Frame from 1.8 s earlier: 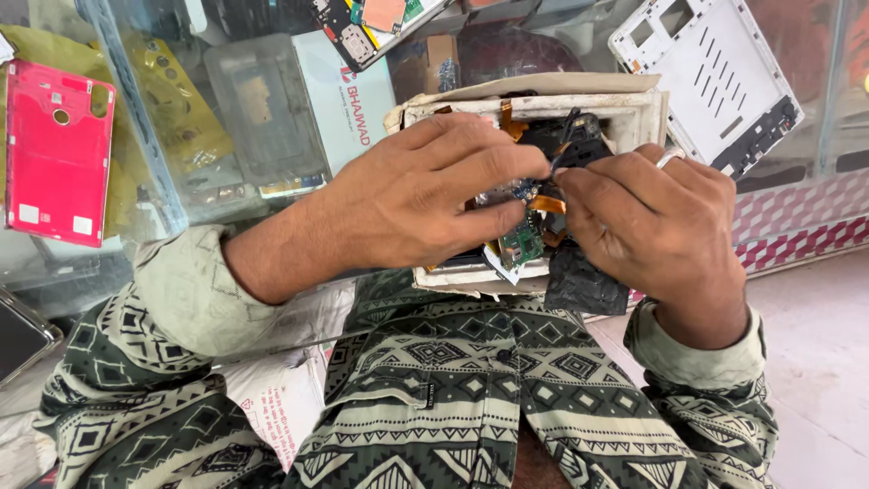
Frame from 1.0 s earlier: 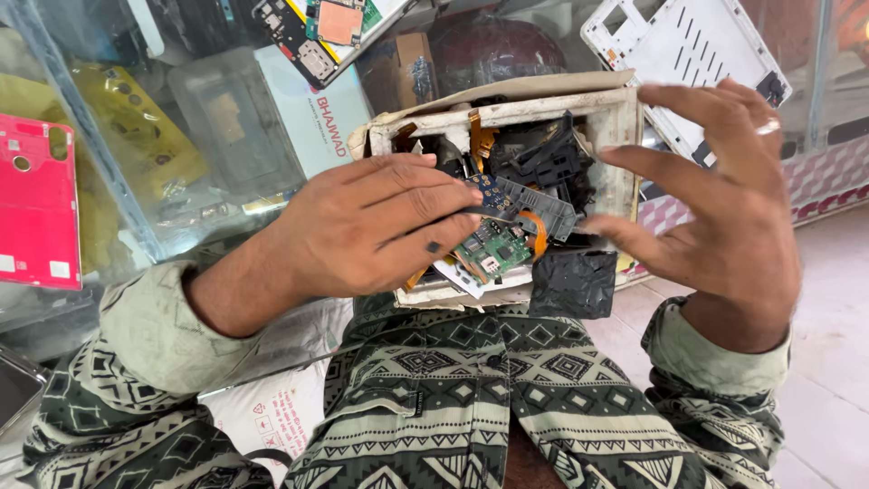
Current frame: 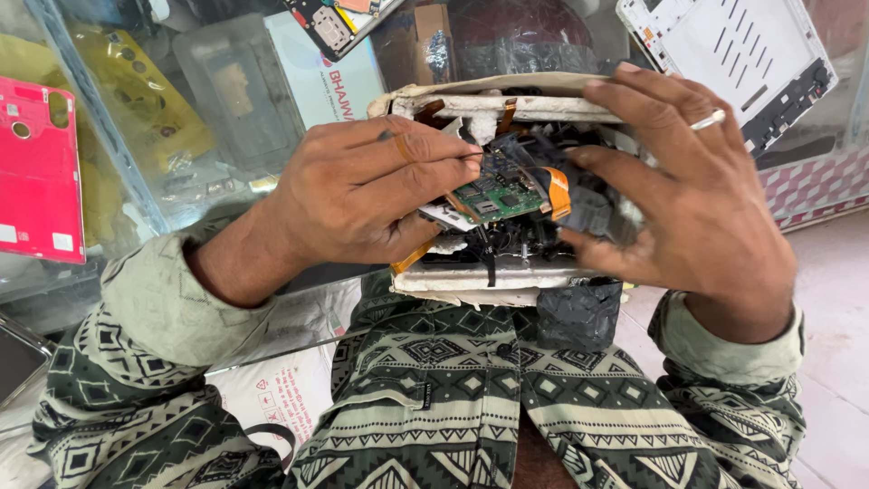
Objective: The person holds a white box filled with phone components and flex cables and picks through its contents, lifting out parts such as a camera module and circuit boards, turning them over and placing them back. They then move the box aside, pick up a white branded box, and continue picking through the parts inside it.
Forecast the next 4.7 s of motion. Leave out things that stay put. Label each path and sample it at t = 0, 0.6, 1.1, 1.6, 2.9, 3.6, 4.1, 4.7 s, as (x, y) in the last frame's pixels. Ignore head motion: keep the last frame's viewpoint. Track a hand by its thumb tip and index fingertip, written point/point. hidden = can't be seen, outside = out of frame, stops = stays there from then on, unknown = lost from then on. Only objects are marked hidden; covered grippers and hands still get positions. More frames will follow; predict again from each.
bunch of green, blue and white circuit boards: (492, 190) (492, 184) (487, 172) (480, 176) (495, 209) (467, 223) stops
stack of black phone parts with orange flex cable: (570, 190) (563, 203) (576, 166) (603, 159) (650, 165) (670, 171) (592, 205) (567, 195)
left hand: (438, 209)/(466, 166) (432, 198)/(463, 162) (446, 181)/(464, 149) (439, 185)/(455, 151) (414, 241)/(461, 189) (510, 244)/(554, 143) (546, 242)/(609, 91) (527, 218)/(566, 118)
right hand: (568, 229)/(596, 158) (560, 245)/(538, 156) (608, 167)/(549, 110) (639, 157)/(583, 118) (671, 156)/(655, 97) (657, 159)/(655, 102) (601, 187)/(602, 116) (624, 217)/(706, 126)

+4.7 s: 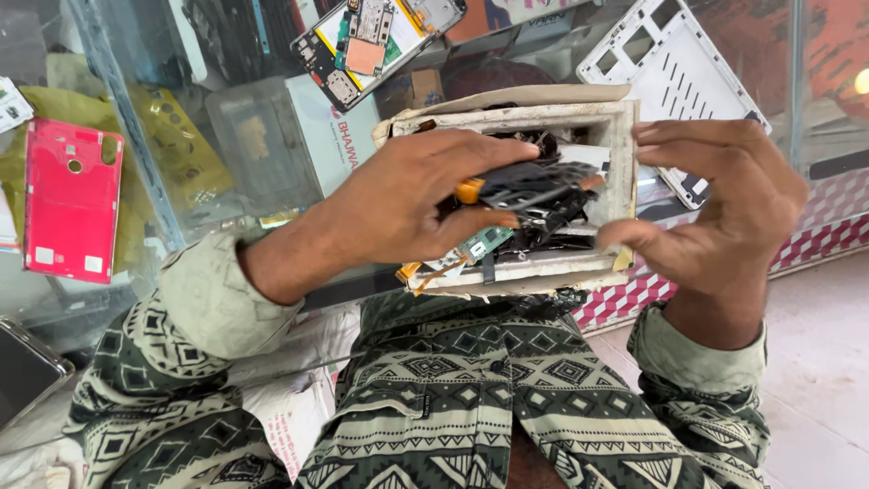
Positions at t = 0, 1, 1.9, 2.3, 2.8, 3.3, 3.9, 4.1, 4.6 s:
stack of black phone parts with orange flex cable: (527, 187) (471, 92) (477, 112) (483, 124) (480, 125) (482, 126) (483, 128) (484, 131) (487, 135)
clump of black plastic phone parts: hidden (548, 205) (555, 233) (607, 196) (618, 197) hidden hidden hidden hidden
left hand: (509, 231)/(535, 146) (464, 147)/(463, 112) (479, 165)/(464, 102) (479, 181)/(466, 114) (483, 178)/(470, 111) (485, 181)/(472, 109) (490, 182)/(473, 109) (489, 187)/(480, 107) (485, 194)/(476, 112)
right hand: (589, 227)/(648, 153) (530, 244)/(531, 140) (573, 260)/(553, 214) (614, 198)/(618, 171) (605, 203)/(614, 172) (541, 268)/(554, 193) (545, 264)/(545, 218) (541, 263)/(558, 216) (549, 277)/(557, 220)

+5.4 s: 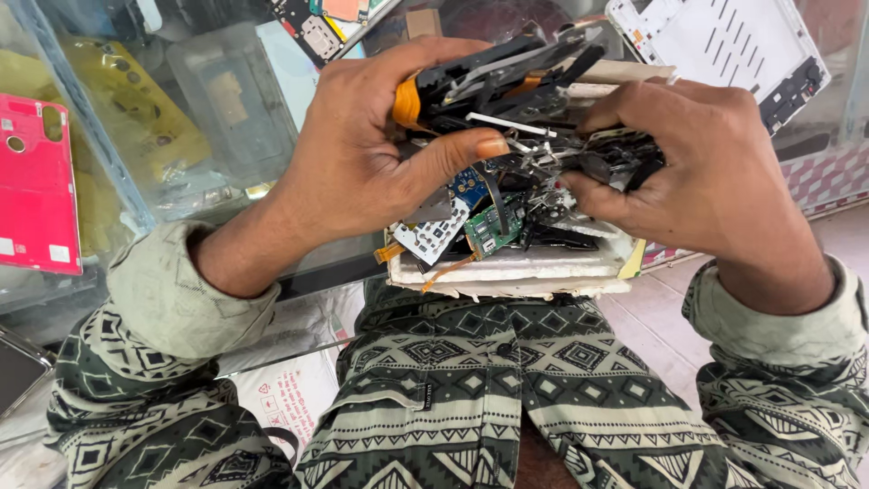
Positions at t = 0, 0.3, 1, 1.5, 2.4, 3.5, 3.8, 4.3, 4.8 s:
bunch of small black and metal phone parts: (604, 160) (601, 163) (594, 178) (593, 176) (547, 219) stops
left hand: (493, 149)/(483, 62) (500, 147)/(480, 66) (497, 153)/(481, 68) (475, 154)/(467, 71) (493, 153)/(476, 65) (494, 159)/(481, 72) (494, 164)/(482, 71) (495, 161)/(480, 59) (494, 164)/(485, 69)
right hand: (569, 179)/(599, 124) (569, 186)/(587, 132) (557, 198)/(573, 146) (560, 199)/(571, 157) (586, 218)/(592, 187) (581, 235)/(564, 222) (603, 236)/(580, 226) (581, 191)/(588, 143) (578, 223)/(584, 201)

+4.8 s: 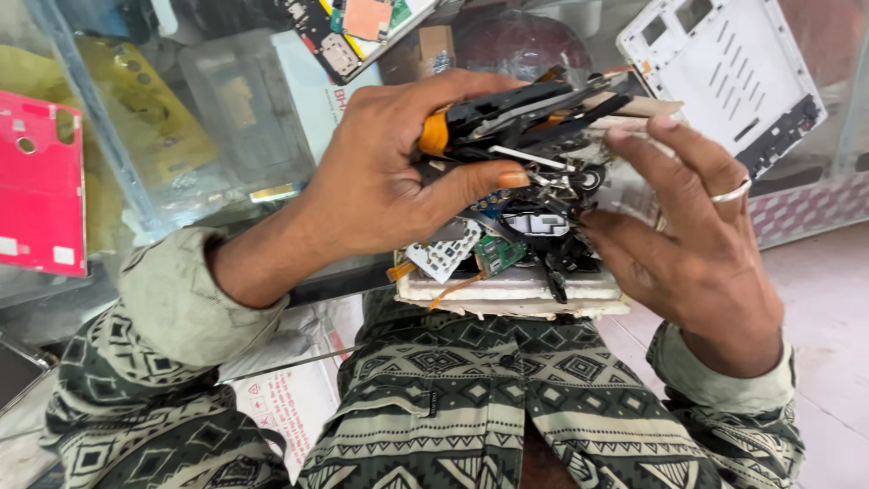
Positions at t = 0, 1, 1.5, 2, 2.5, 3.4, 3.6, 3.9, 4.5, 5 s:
stack of black phone parts with orange flex cable: (523, 118) (532, 111) (531, 119) (529, 117) (529, 122) (526, 121) (526, 124) (521, 132) (516, 106) (541, 133)
thin small flex strip: hidden hidden hidden (643, 188) (676, 174) (664, 217) (621, 179) (607, 166) hidden hidden
left hand: (513, 183)/(509, 95) (524, 179)/(519, 87) (526, 181)/(517, 96) (524, 180)/(514, 97) (524, 183)/(524, 91) (524, 180)/(521, 94) (526, 181)/(524, 95) (525, 190)/(524, 103) (518, 163)/(524, 83) (525, 183)/(541, 90)
right hand: (583, 239)/(590, 218) (608, 159)/(568, 116) (633, 177)/(634, 164) (664, 179)/(668, 199) (687, 168)/(669, 182) (689, 200)/(684, 225) (641, 176)/(635, 196) (619, 162)/(633, 161) (579, 238)/(556, 180) (543, 197)/(570, 156)

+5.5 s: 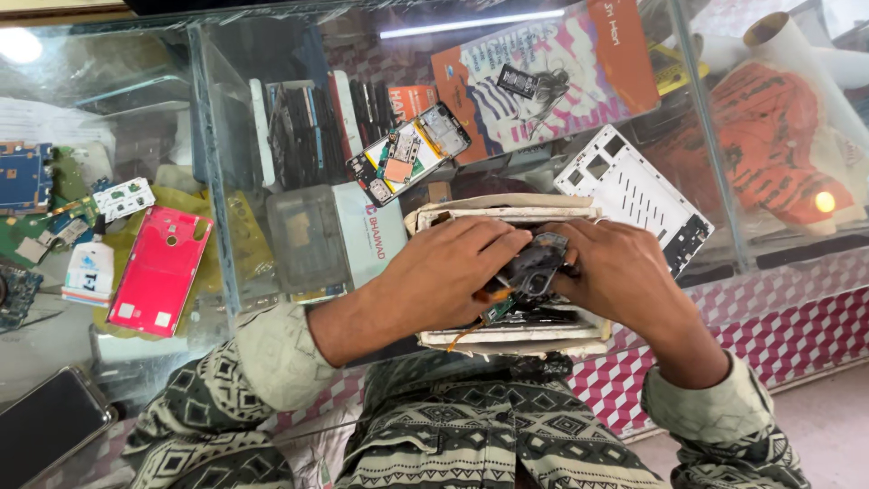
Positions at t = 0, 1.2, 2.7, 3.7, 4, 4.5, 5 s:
stack of black phone parts with orange flex cable: (530, 268) (576, 254) (563, 246) (561, 234) (561, 235) (568, 230) (562, 239)
left hand: (497, 295)/(524, 236) (541, 273)/(545, 236) (541, 278)/(537, 225) (545, 269)/(542, 221) (544, 272)/(541, 216) (549, 271)/(544, 211) (565, 294)/(542, 225)
right hand: (546, 288)/(548, 231) (568, 275)/(600, 224) (525, 335)/(540, 306) (562, 341)/(553, 315) (525, 332)/(511, 317) (554, 333)/(547, 313) (579, 285)/(599, 270)

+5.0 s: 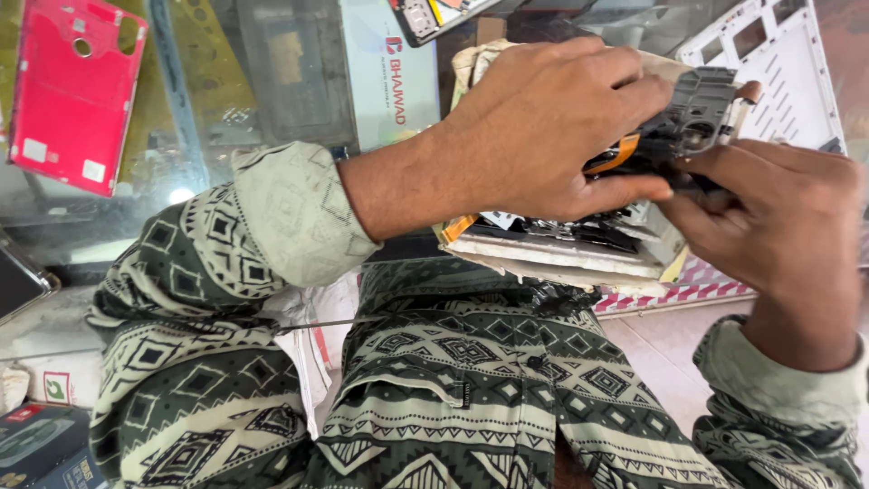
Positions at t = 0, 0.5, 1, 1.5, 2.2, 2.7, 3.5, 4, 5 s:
white foam box of phone parts: (584, 170) (590, 165) (587, 163) (587, 161) (589, 160) (584, 157) (589, 155) (589, 159) (593, 152)
stack of black phone parts with orange flex cable: (676, 122) (684, 123) (684, 119) (695, 121) (700, 123) (689, 112) (695, 112) (690, 111) (714, 105)
left hand: (646, 202)/(652, 93) (630, 182)/(667, 89) (624, 181)/(656, 93) (632, 175)/(661, 96) (638, 186)/(662, 103) (629, 174)/(654, 90) (650, 178)/(664, 92) (643, 176)/(655, 97) (672, 169)/(688, 78)
right hand: (653, 188)/(687, 172) (654, 221)/(671, 186) (603, 239)/(631, 228) (645, 215)/(666, 214) (644, 190)/(680, 196) (615, 217)/(616, 221) (641, 196)/(659, 196) (617, 221)/(587, 209) (648, 217)/(617, 203)

